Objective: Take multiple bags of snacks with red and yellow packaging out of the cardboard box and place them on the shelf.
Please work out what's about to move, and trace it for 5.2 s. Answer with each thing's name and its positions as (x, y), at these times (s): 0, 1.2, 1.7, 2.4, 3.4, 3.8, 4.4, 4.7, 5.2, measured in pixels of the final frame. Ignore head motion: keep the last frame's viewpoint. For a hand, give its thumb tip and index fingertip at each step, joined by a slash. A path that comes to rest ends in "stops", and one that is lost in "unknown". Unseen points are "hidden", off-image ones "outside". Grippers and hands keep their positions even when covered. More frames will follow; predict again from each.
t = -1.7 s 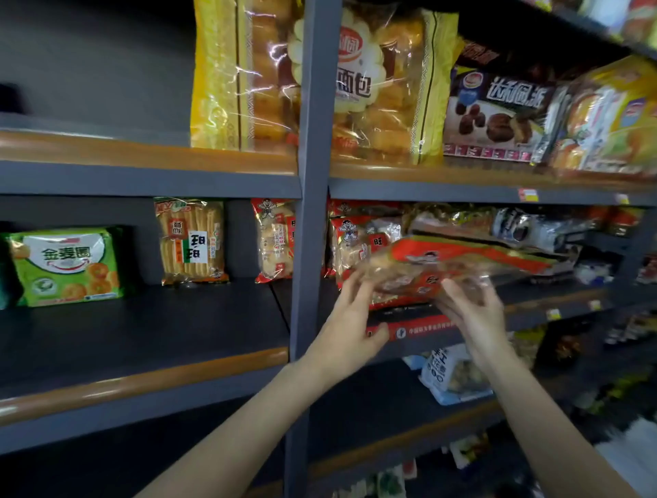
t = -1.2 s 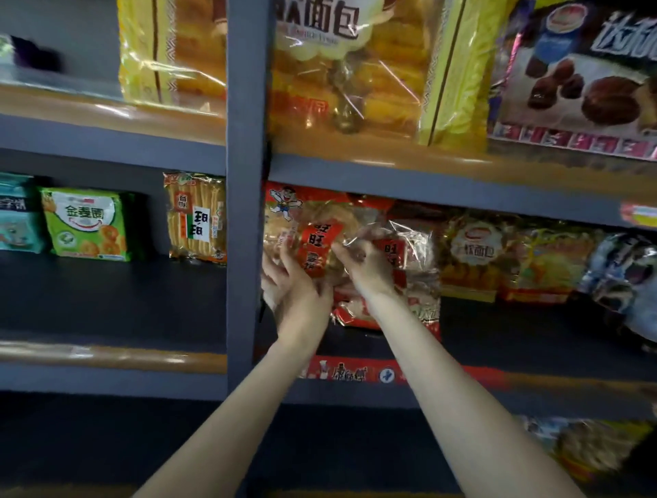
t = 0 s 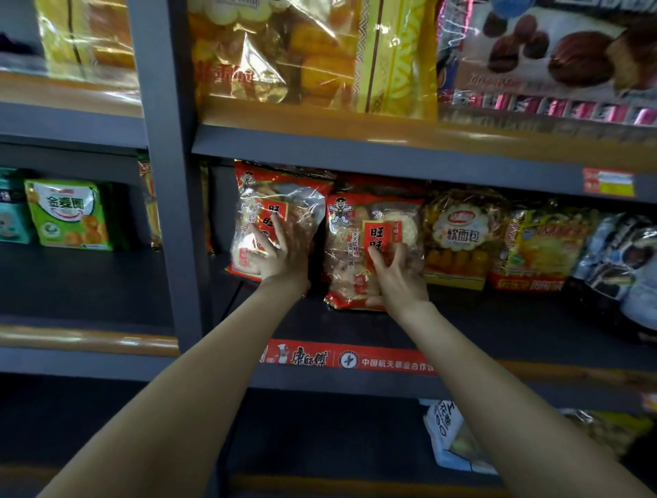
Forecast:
yellow and red egg pie bag: hidden outside outside outside outside outside (444, 396) (558, 285) (578, 284)
left hand: (311, 280)/(293, 218) outside unknown
right hand: (370, 301)/(372, 243) outside outside outside outside outside (554, 487)/(568, 432) (564, 324)/(651, 300) (598, 305)/(624, 269)

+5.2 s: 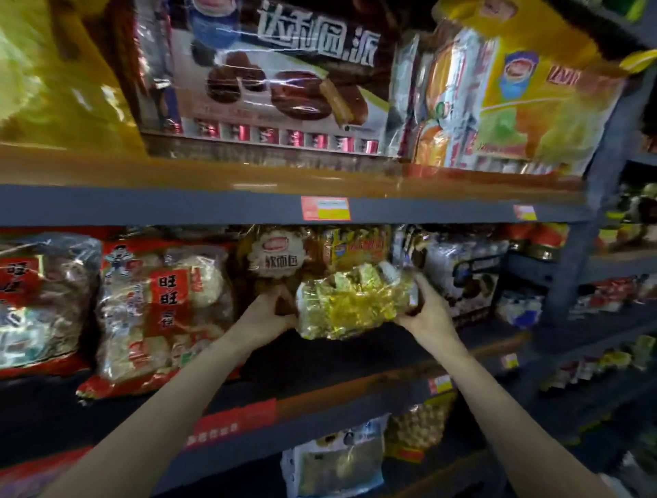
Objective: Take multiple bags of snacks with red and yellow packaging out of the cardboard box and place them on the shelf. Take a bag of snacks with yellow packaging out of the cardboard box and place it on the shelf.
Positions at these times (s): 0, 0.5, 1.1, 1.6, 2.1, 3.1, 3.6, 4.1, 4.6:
yellow and red egg pie bag: (354, 300) (391, 271) (381, 270) stops
left hand: (308, 322)/(300, 310) (361, 294)/(345, 273) (143, 392)/(132, 349) unknown
right hand: (383, 311)/(397, 274) (395, 313)/(372, 287) (227, 343)/(209, 330) unknown

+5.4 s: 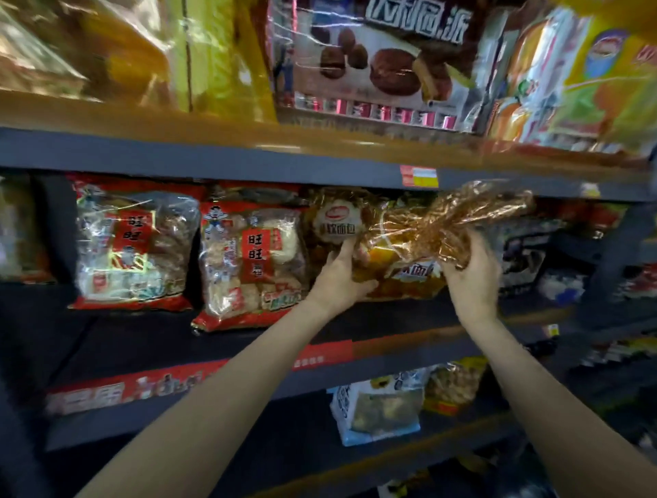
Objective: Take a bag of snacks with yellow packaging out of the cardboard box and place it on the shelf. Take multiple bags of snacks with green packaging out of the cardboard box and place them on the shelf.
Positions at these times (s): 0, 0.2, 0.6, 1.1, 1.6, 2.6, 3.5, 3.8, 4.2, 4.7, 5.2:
golden soft bread bag: (406, 252) (383, 252) (357, 250) (358, 242) hidden hidden hidden hidden hidden hidden hidden
left hand: (376, 282)/(357, 234) (357, 253)/(337, 231) (329, 230)/(308, 219) (293, 257)/(277, 229) outside unknown
right hand: (438, 255)/(458, 228) (421, 240)/(445, 216) (382, 257)/(396, 206) (340, 268)/(340, 222) outside unknown

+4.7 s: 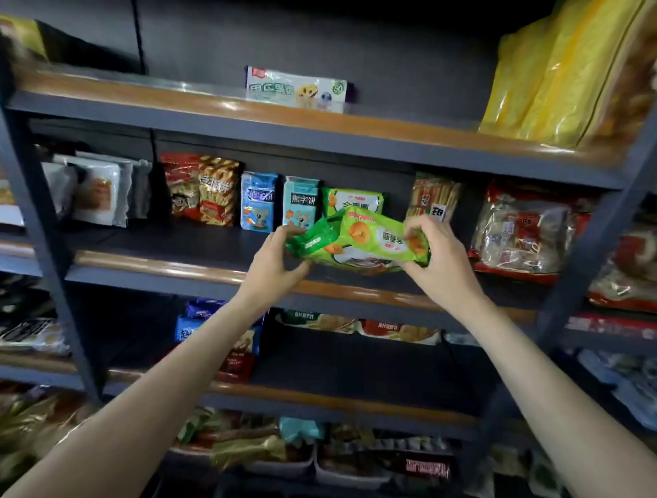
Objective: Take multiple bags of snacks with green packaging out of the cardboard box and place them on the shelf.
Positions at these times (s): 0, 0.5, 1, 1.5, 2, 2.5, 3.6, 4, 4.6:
green biscuit ring pack: (357, 241) (350, 228) (355, 219) (351, 208) stops
green biscuit ring pack: outside outside outside outside outside outside (186, 303) (322, 224) (352, 230)
left hand: (309, 260)/(302, 232) (325, 235)/(322, 223) (347, 242)/(332, 220) (195, 258)/(192, 241) outside outside (161, 325)/(157, 295) (298, 239)/(288, 224) (331, 231)/(314, 219)
right hand: (394, 261)/(402, 241) (369, 223)/(373, 212) (376, 219)/(372, 196) (251, 238)/(244, 229) outside outside (191, 293)/(189, 272) (340, 233)/(337, 211) (380, 228)/(374, 222)

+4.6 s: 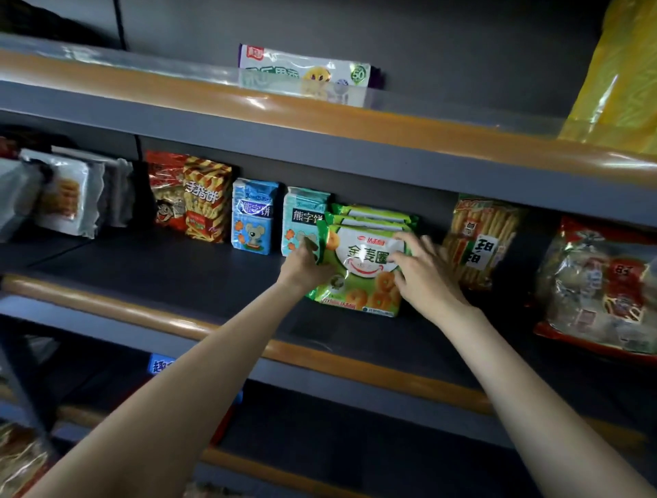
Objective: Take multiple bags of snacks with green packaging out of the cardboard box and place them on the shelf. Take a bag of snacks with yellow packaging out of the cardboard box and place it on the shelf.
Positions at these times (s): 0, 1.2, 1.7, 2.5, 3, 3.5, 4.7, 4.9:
yellow and red egg pie bag: outside outside outside outside (95, 341) outside outside outside
left hand: (333, 267)/(313, 247) outside outside outside outside outside outside outside
right hand: (400, 269)/(393, 260) outside outside outside outside/(96, 180) unknown

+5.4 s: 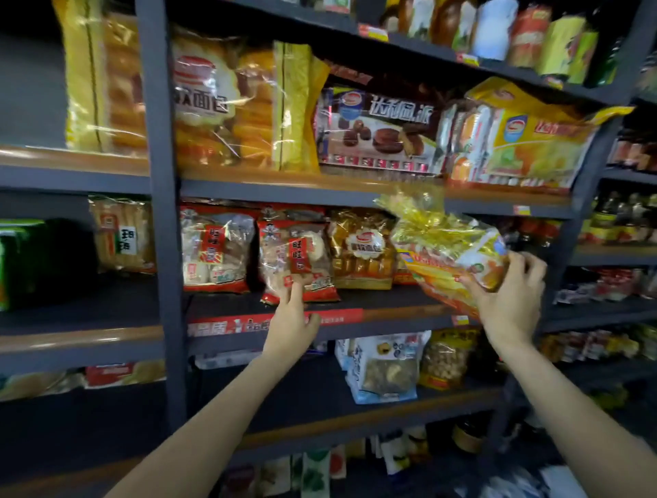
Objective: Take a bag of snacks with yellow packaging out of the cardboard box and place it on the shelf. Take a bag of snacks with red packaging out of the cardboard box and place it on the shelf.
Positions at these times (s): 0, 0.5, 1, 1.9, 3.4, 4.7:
yellow and red egg pie bag: (450, 257) (466, 253) (441, 260) (434, 277) hidden hidden
left hand: (314, 309)/(305, 277) (414, 284)/(396, 258) (422, 267)/(406, 246) (300, 336)/(282, 323) unknown
right hand: (465, 273)/(503, 258) (493, 277)/(514, 253) (465, 258)/(472, 228) (333, 305)/(323, 298) unknown

